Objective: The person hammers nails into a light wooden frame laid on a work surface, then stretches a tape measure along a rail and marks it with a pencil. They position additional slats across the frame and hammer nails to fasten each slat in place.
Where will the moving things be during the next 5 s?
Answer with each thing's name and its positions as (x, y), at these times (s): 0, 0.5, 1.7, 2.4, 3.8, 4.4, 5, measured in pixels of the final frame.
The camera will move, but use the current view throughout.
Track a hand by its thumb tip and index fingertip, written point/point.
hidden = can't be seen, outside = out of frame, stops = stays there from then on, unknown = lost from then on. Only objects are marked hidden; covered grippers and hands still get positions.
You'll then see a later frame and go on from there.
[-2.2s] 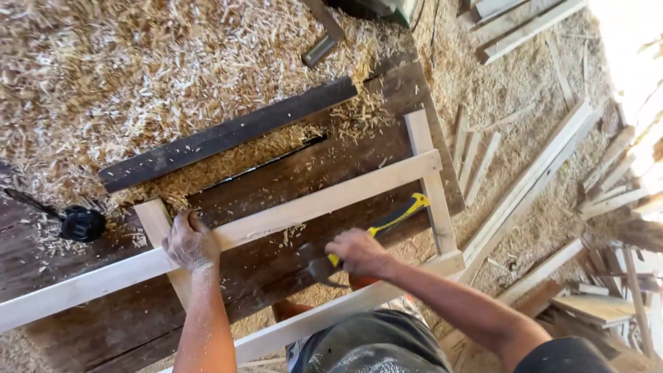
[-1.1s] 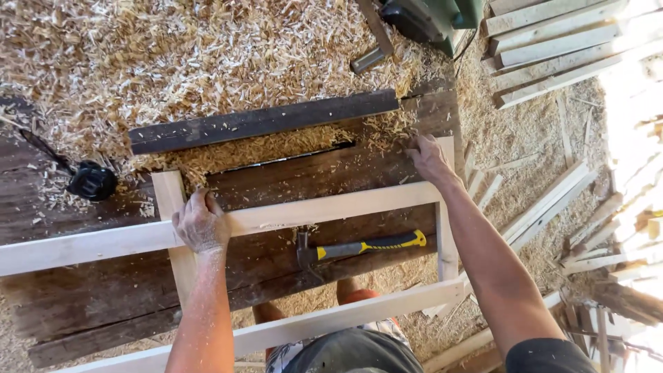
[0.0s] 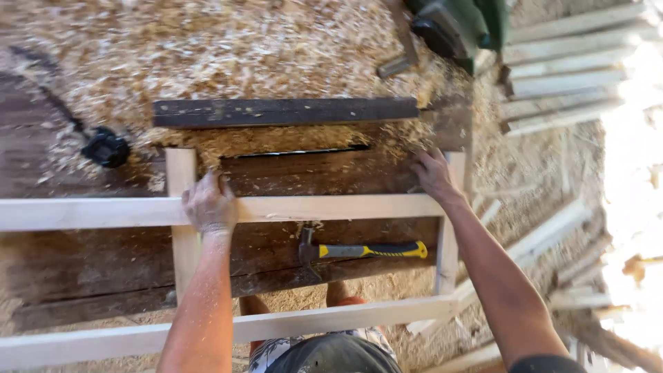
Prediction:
claw hammer with yellow and black handle: (357, 251) (357, 251) (357, 251) (357, 251) (237, 205) (304, 204) (309, 216)
left hand: (222, 178)/(217, 174) (233, 176)/(227, 176) (174, 207)/(171, 204) (174, 199)/(172, 194) (180, 201)/(173, 198) (216, 211)/(212, 214) (225, 204)/(216, 205)
right hand: (412, 166)/(414, 160) (417, 163)/(419, 161) (252, 183)/(254, 183) (326, 225)/(326, 218) (250, 241)/(262, 235) (308, 243)/(316, 241) (268, 249)/(270, 241)

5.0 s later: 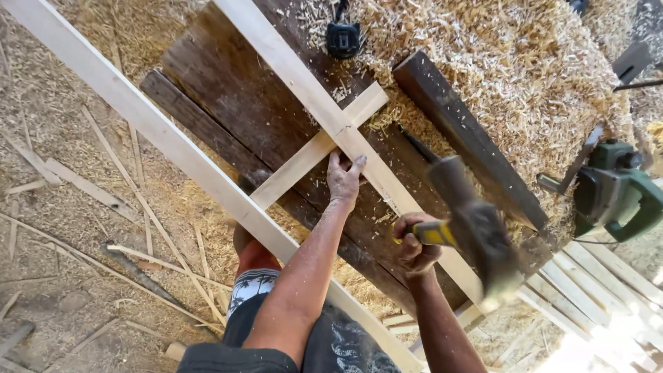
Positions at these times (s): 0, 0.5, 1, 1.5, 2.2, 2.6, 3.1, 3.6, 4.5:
claw hammer with yellow and black handle: (448, 234) (427, 223) (374, 157) (389, 248) (423, 302) (420, 313) (434, 287) (433, 214) (413, 192)
left hand: (364, 158)/(342, 147) (366, 161)/(345, 146) (363, 153)/(345, 140) (354, 149)/(342, 135) (502, 242)/(501, 234) (501, 232)/(513, 220) (361, 134)/(361, 130) (371, 123)/(372, 116) (355, 129)/(358, 117)
right hand: (407, 229)/(402, 222) (386, 207)/(390, 194) (379, 187)/(386, 186) (392, 280)/(399, 279) (410, 313)/(418, 311) (414, 327)/(425, 319) (409, 313)/(411, 301) (409, 242)/(407, 239) (397, 221)/(401, 223)

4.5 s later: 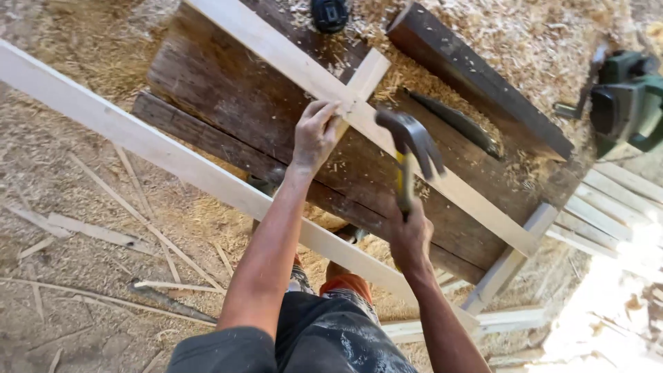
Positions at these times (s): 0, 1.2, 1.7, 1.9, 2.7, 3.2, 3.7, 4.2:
claw hammer with yellow and black handle: (405, 171) (359, 225) (375, 238) (375, 238) (375, 238) (375, 238) (385, 238) (435, 224)
light wooden frame: (329, 145) (286, 176) (296, 174) (294, 173) (306, 176) (296, 184) (309, 176) (316, 170)
left hand: (334, 119)/(334, 105) (287, 233)/(256, 225) (280, 239)/(261, 229) (274, 240)/(258, 228) (277, 248)/(262, 239) (272, 254)/(256, 243) (280, 231)/(262, 226) (287, 225)/(270, 221)
right hand: (395, 203)/(399, 205) (367, 231)/(372, 220) (288, 225)/(292, 220) (281, 224)/(285, 221) (358, 226)/(357, 228) (413, 244)/(421, 226) (393, 258)/(404, 252) (397, 217)/(385, 222)

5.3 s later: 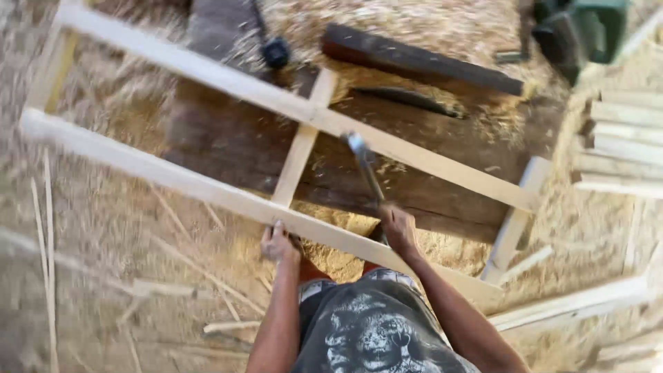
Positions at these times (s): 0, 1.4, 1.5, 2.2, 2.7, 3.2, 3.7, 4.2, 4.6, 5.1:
claw hammer with yellow and black handle: (369, 176) (538, 267) (501, 237) (300, 251) (296, 248) (287, 254) (297, 228) (339, 218) (308, 214) (276, 225)
light wooden frame: (296, 164) (293, 167) (293, 167) (293, 167) (293, 167) (293, 167) (293, 167) (282, 163) (283, 158) (278, 159)
left hand: (276, 227)/(271, 224) (436, 186)/(440, 178) (383, 210)/(383, 200) (263, 222)/(262, 221) (264, 223)/(263, 222) (267, 226)/(263, 224) (263, 236)/(247, 238) (271, 223)/(266, 216) (264, 218)/(257, 211) (265, 217)/(263, 216)
right hand: (382, 212)/(382, 223) (516, 291)/(509, 291) (500, 277)/(496, 276) (340, 251)/(334, 248) (334, 252)/(334, 253) (318, 257)/(321, 246) (340, 240)/(347, 235) (370, 239)/(377, 247) (343, 227)/(351, 234) (316, 231)/(324, 228)

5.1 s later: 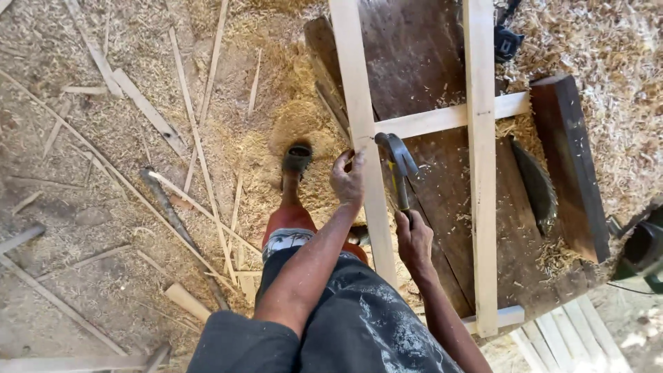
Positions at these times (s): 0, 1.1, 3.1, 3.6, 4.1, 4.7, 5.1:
claw hammer with yellow and black handle: (399, 184) (472, 265) hidden hidden (444, 354) (446, 217) (403, 197)
left hand: (360, 154)/(352, 148) (360, 158)/(349, 145) (549, 250)/(558, 249) (545, 240)/(544, 236) (491, 220)/(490, 219) (333, 132)/(332, 129) (337, 134)/(336, 129)
right hand: (400, 214)/(401, 216) (424, 233)/(423, 224) unknown

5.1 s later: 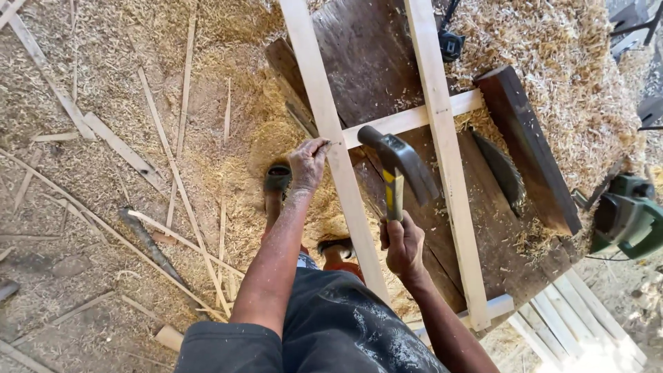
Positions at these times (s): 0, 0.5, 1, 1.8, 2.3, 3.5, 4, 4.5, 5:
claw hammer with yellow and black handle: (394, 192) (362, 179) (356, 165) (360, 172) (365, 165) (420, 343) (431, 328) (451, 329) (489, 324)
light wooden frame: (388, 124) (388, 124) (381, 120) (378, 124) (389, 126) (396, 110) (420, 111) (423, 114) (418, 116)
left hand: (325, 143)/(324, 139) (327, 149)/(327, 141) (340, 168)/(316, 141) (338, 172)/(319, 148) (336, 173)/(321, 156) (359, 157)/(336, 127) (349, 144)/(336, 129) (340, 132)/(338, 134) (337, 133)/(330, 135)
right hand: (393, 217)/(383, 221) (369, 204)/(377, 208) (366, 189)/(375, 194) (364, 181)/(369, 192) (369, 191)/(372, 200) (407, 336)/(387, 334) (421, 325)/(406, 330) (441, 326)/(427, 330) (479, 319)/(465, 324)

